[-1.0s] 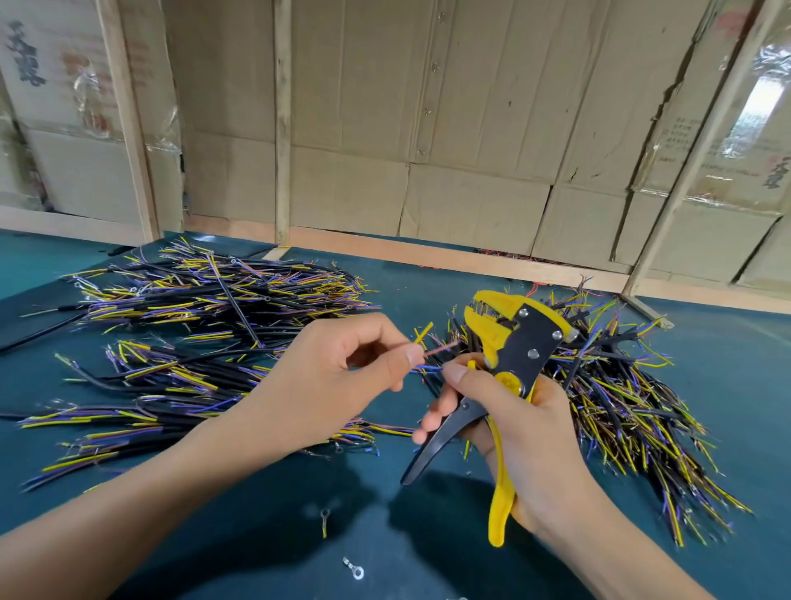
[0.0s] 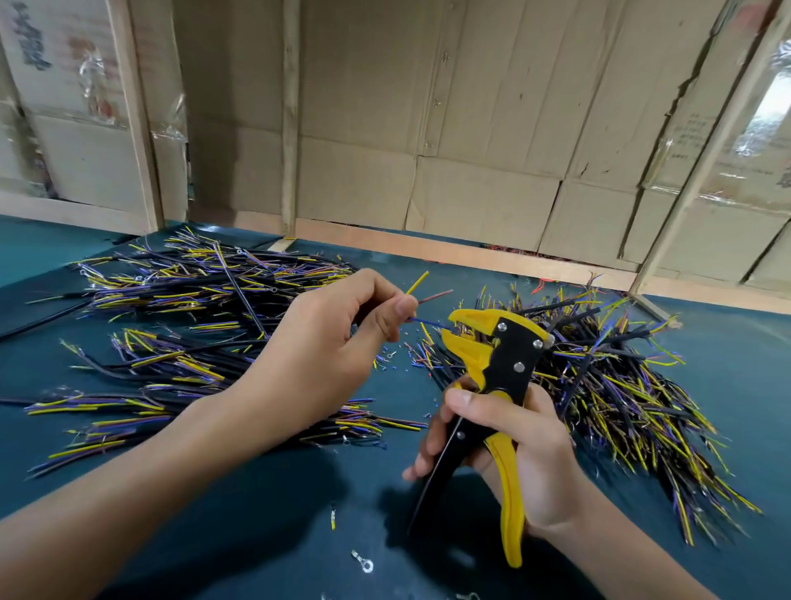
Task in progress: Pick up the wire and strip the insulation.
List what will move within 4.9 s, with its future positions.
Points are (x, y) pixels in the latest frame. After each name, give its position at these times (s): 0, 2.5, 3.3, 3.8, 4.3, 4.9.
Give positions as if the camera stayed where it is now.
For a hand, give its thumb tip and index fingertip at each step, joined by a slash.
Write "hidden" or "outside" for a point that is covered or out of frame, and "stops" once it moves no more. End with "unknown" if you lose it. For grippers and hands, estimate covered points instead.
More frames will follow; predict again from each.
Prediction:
yellow and black wire stripper: (494, 390) (489, 396) (469, 380) (461, 342) (458, 338) (467, 345)
short black three-core wire: (389, 312) (412, 329) (397, 331) (387, 333) (416, 354) (373, 305)
left hand: (412, 298)/(405, 326) (405, 314)/(389, 314) unknown
right hand: (439, 399)/(438, 424) (445, 416)/(436, 428) (431, 391)/(408, 355) (451, 376)/(442, 366) (446, 376)/(444, 370) (453, 364)/(435, 375)

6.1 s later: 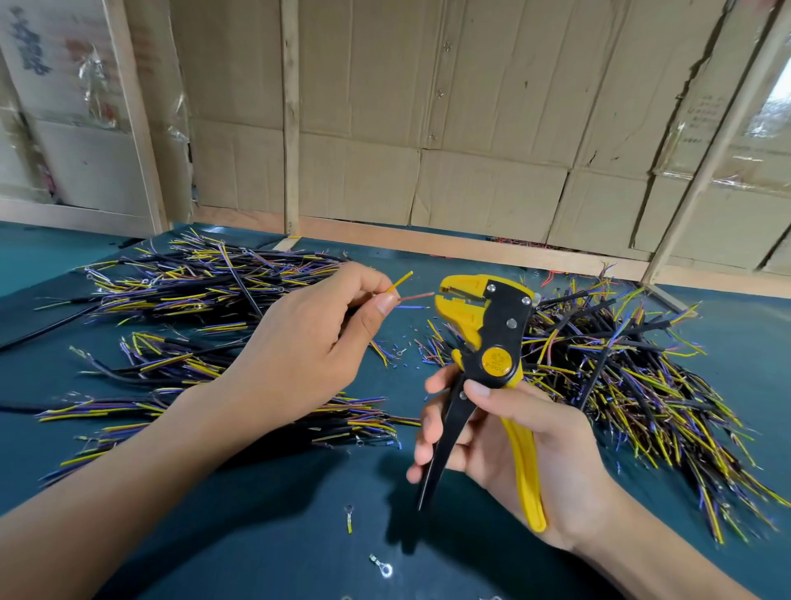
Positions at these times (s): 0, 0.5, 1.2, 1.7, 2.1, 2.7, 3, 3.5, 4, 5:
yellow and black wire stripper: (492, 365) (492, 364) (486, 372) (502, 359) (559, 351) (546, 354) (544, 350) (537, 346) (553, 334) (534, 342)
short black three-core wire: hidden hidden hidden hidden hidden hidden (339, 415) (357, 372) (395, 342) (413, 324)
left hand: (386, 299)/(390, 300) (388, 298)/(392, 305) (395, 306)/(394, 311) (388, 287)/(386, 286) (494, 271)/(502, 288) (342, 391)/(331, 398) (345, 408)/(345, 419) (383, 376)/(377, 385) (413, 336)/(424, 311) (421, 315)/(424, 332)
right hand: (456, 392)/(416, 388) (458, 391)/(420, 390) (459, 407)/(433, 415) (475, 373)/(429, 383) (521, 353)/(467, 361) (500, 354)/(471, 365) (512, 355)/(471, 360) (507, 349)/(464, 358) (477, 364)/(478, 350) (456, 369)/(468, 359)

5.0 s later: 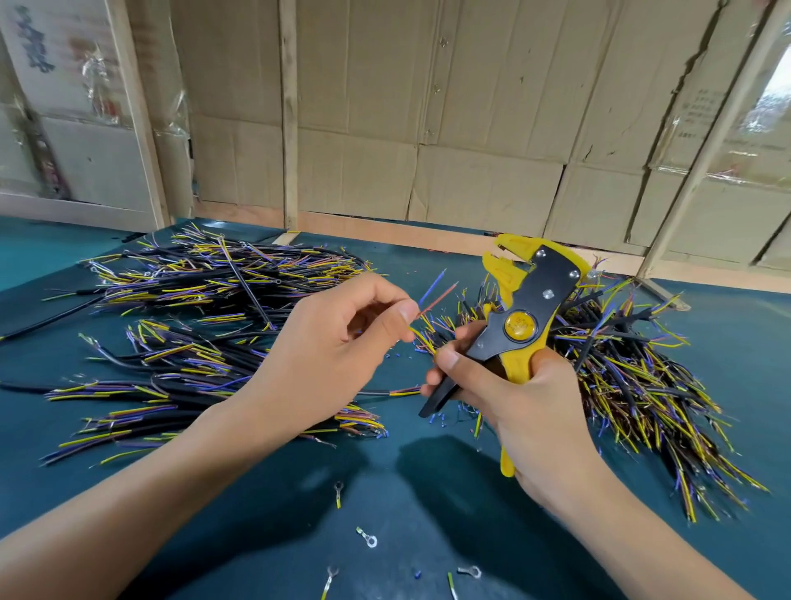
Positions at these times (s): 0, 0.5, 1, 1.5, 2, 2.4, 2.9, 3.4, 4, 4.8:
yellow and black wire stripper: (517, 330) (501, 338) (477, 349) (481, 347) (479, 356) (473, 367) (475, 349) (466, 359) (465, 364) (475, 354)
short black three-core wire: (402, 313) (381, 300) (347, 272) (349, 275) (328, 312) (327, 321) (331, 302) (329, 303) (328, 303) (376, 248)
left hand: (410, 305)/(412, 321) (394, 291)/(389, 306) (356, 260)/(356, 277) (377, 270)/(373, 282) (378, 310)/(337, 320) (375, 315)/(328, 323) (369, 310)/(346, 320) (350, 296)/(343, 304) (350, 297)/(346, 304) (388, 247)/(392, 240)
right hand: (443, 357)/(454, 347) (437, 374)/(431, 361) (425, 399)/(415, 389) (431, 394)/(418, 381) (429, 401)/(416, 390) (425, 416)/(414, 409) (436, 397)/(418, 396) (428, 400)/(408, 398) (429, 412)/(410, 405) (432, 374)/(411, 385)

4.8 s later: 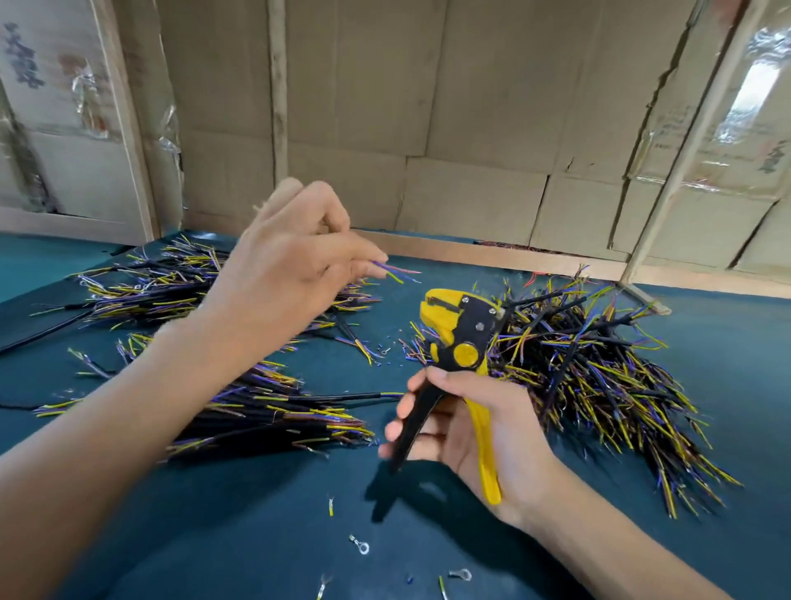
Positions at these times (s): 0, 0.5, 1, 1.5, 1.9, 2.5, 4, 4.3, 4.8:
yellow and black wire stripper: (462, 361) (483, 368) (522, 344) (564, 324) (547, 325) (523, 334) (483, 347) (460, 369) (461, 374)
short black three-core wire: (350, 396) (350, 396) (361, 412) (378, 307) (391, 347) (399, 329) (344, 319) (328, 332) (327, 336)
left hand: (377, 259)/(381, 252) (364, 374)/(372, 349) (368, 398)/(360, 404) (359, 310)/(370, 302) (380, 344)/(407, 335) (421, 329)/(426, 329) (383, 298)/(362, 308) (377, 303)/(336, 317) (377, 308)/(337, 323)
right hand: (421, 381)/(400, 392) (428, 388)/(414, 389) (471, 357)/(456, 359) (500, 330)/(494, 330) (466, 341)/(482, 334) (442, 360)/(457, 349) (426, 398)/(426, 382) (409, 425)/(408, 412) (416, 437)/(417, 430)

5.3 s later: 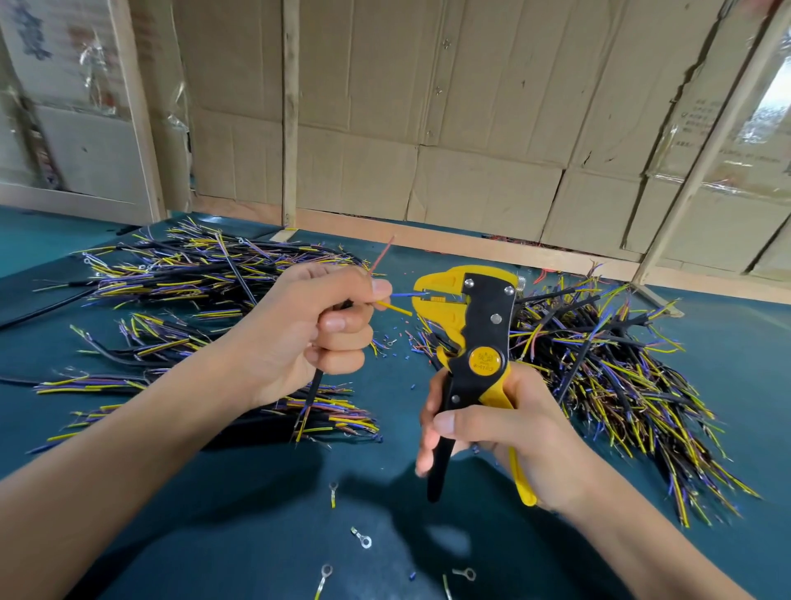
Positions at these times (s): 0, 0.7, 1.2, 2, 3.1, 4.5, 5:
yellow and black wire stripper: (480, 365) (495, 353) (466, 359) (464, 364) (517, 340) (523, 330) (528, 328)
short black three-core wire: (339, 319) (338, 322) (348, 308) (353, 308) (385, 233) hidden hidden
short black three-core wire: hidden hidden hidden hidden hidden (395, 323) (392, 356)
left hand: (386, 290)/(359, 308) (386, 289)/(340, 305) (369, 293)/(352, 304) (369, 301)/(358, 304) (408, 229)/(407, 227) (384, 308)/(413, 299) (439, 373)/(448, 306)
right hand: (437, 423)/(429, 412) (462, 420)/(462, 427) (431, 415)/(412, 403) (427, 420)/(411, 409) (471, 351)/(449, 354) (456, 352)/(452, 348) (451, 365)/(461, 348)

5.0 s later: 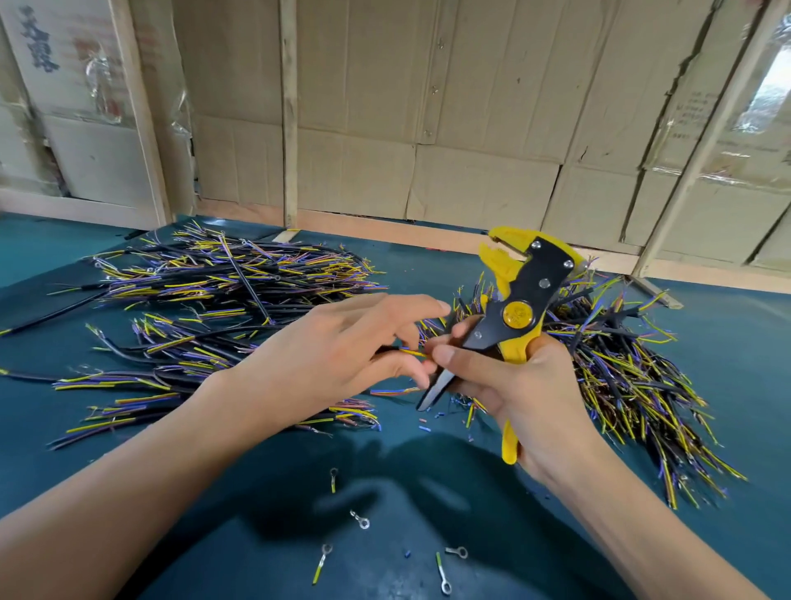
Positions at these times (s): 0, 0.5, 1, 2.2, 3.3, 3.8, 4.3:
yellow and black wire stripper: (514, 319) (541, 314) (540, 314) (529, 322) (466, 355) stops
short black three-core wire: (386, 348) (391, 320) (360, 252) (386, 295) (341, 256) (330, 247) (317, 238)
left hand: (430, 363)/(438, 300) (399, 327)/(390, 311) (381, 262)/(406, 277) (417, 342)/(427, 320) (376, 299)/(395, 269) (369, 279)/(379, 249) (363, 263)/(368, 237)
right hand: (442, 356)/(451, 339) (458, 333)/(474, 325) (465, 327)/(468, 329) (452, 343)/(458, 341) (412, 395)/(410, 392) (418, 390)/(413, 386) (416, 392)/(415, 396)

